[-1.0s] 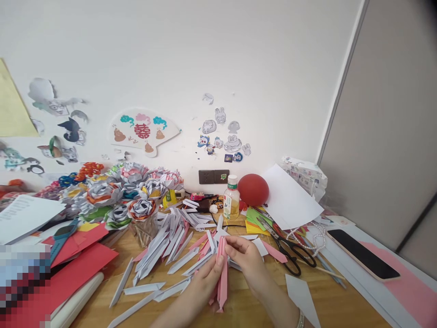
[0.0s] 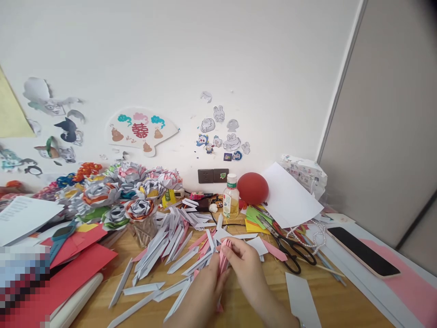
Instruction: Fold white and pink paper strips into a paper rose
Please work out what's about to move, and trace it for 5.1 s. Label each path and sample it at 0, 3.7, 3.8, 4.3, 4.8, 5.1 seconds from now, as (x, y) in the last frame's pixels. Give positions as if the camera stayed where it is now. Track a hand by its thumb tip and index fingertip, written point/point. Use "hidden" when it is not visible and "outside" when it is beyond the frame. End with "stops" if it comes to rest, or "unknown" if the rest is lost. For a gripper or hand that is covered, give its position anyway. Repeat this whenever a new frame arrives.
bunch of folded pink paper strips: (223, 261) (218, 242) (214, 240) (210, 239) stops
stack of small white paper pieces: (256, 246) (256, 246) (256, 246) (236, 252) (238, 256) (238, 256)
right hand: (223, 244)/(222, 252) (233, 240)/(232, 233) (235, 239)/(234, 230) (248, 266)/(246, 253) (235, 220)/(237, 220) (237, 228)/(237, 227)

